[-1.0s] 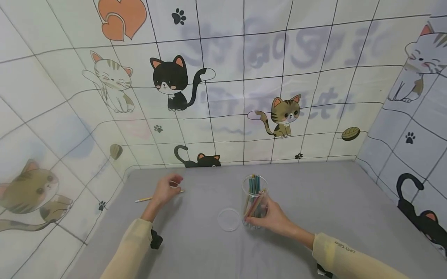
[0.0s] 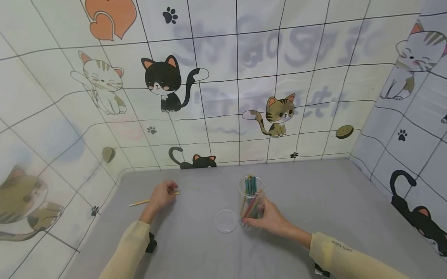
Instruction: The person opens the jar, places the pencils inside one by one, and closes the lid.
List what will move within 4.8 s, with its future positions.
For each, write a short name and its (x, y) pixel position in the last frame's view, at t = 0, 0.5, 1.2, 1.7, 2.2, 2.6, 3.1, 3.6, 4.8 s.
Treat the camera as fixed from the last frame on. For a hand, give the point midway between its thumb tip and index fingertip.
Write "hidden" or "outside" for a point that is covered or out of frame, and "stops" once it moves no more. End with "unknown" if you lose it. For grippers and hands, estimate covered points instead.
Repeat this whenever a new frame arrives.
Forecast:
yellow pencil: (154, 199) (154, 199) (158, 200) (175, 193) (194, 186) (211, 179) (239, 166) (261, 163) (247, 201)
left hand: (177, 193) (177, 193) (182, 190) (198, 182) (215, 170) (230, 160) (254, 145) (272, 146) (253, 181)

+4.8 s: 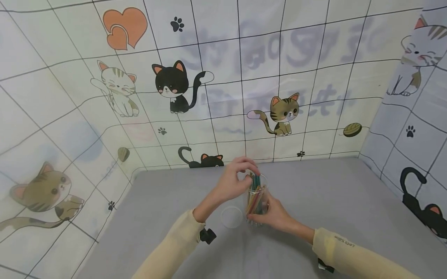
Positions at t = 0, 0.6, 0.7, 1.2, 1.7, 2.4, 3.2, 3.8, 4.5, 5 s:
clear round plastic jar lid: (232, 217) (232, 217) (232, 217) (232, 217) (232, 217) (232, 217) (228, 213) (237, 176) (255, 182) (255, 182)
left hand: (256, 177) (237, 185) (236, 188) (235, 202) (234, 211) (236, 218) (231, 210) (241, 176) (259, 181) (260, 181)

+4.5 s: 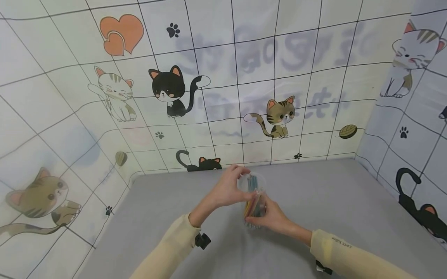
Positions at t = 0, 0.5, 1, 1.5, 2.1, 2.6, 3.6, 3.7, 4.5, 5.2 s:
left hand: (255, 184) (257, 184) (261, 184) (259, 180) (258, 181) (260, 183) (259, 186) (259, 186) (263, 184) (264, 187)

